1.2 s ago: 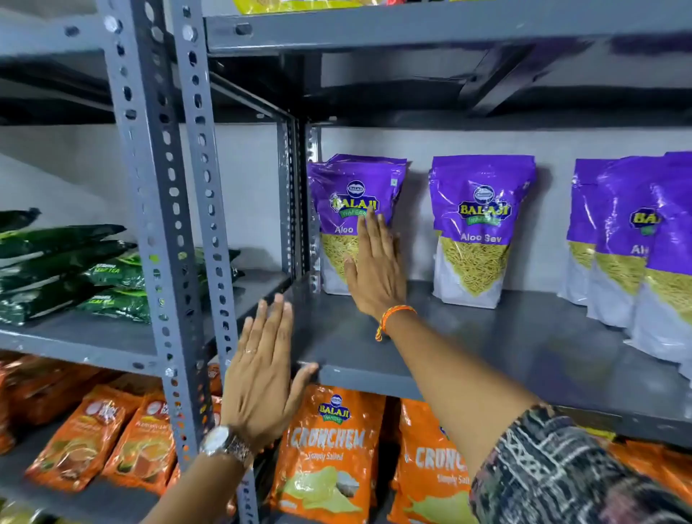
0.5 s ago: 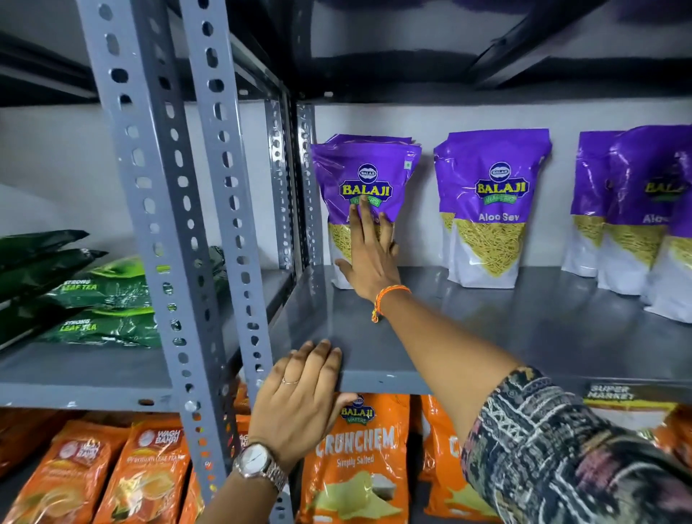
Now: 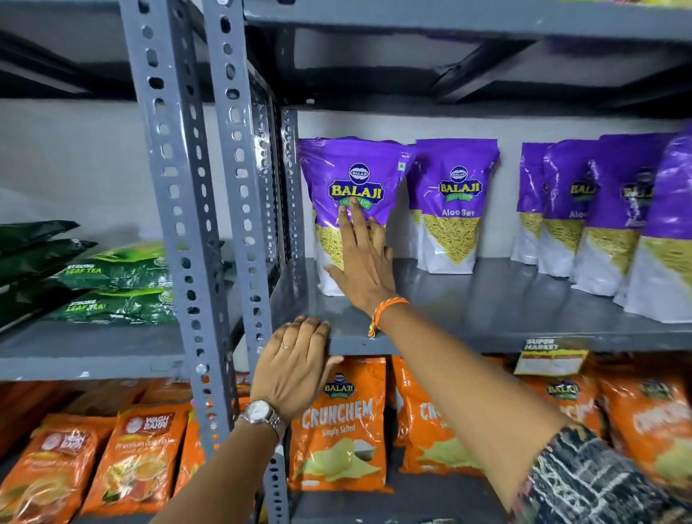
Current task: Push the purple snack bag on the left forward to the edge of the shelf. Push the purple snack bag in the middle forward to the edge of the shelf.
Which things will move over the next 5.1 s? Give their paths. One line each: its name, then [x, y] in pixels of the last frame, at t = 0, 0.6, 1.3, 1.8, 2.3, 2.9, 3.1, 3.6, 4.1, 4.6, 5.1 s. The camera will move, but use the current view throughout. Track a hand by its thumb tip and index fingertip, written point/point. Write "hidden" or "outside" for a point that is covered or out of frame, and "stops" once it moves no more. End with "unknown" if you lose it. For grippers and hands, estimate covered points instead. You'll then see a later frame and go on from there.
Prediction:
purple Balaji Aloo Sev snack bag: [354, 217] [355, 246] [377, 241] [367, 230] [362, 227] stops
purple Balaji Aloo Sev snack bag: [454, 206] [454, 206] [454, 206] [454, 206] [454, 206] [454, 206] [454, 206] [462, 204] [456, 205] [458, 205] [480, 212]
left hand: [338, 351]/[316, 322] [316, 360]/[307, 343] [325, 349]/[314, 343] [323, 345]/[313, 339] [321, 348]/[312, 338] [335, 354]/[316, 336] [392, 349]/[370, 318] [456, 345]/[433, 311] [458, 345]/[432, 319] [456, 344]/[432, 318] [467, 347]/[431, 322]
right hand: [328, 269]/[344, 209] [324, 312]/[346, 240] [338, 316]/[369, 235] [330, 305]/[356, 227] [327, 297]/[351, 223] [405, 249]/[420, 202] [450, 233]/[465, 195] [452, 237]/[465, 202] [424, 244]/[444, 203] [431, 256]/[441, 209] [451, 266]/[462, 212]

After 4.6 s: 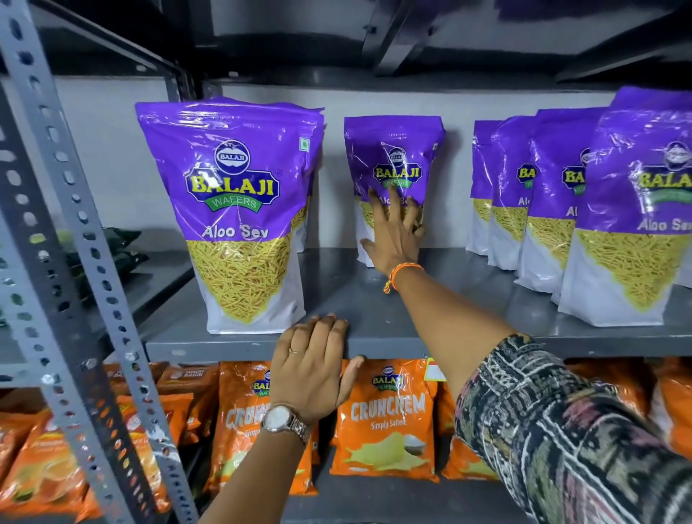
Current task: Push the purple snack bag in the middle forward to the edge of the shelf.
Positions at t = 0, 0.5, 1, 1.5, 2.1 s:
purple Balaji Aloo Sev snack bag: [393, 191] [410, 201] [439, 223] [450, 233] [454, 235]
right hand: [364, 247]/[375, 196] [374, 260]/[384, 200] [387, 282]/[400, 211] [393, 290]/[409, 214] [393, 293]/[411, 217]

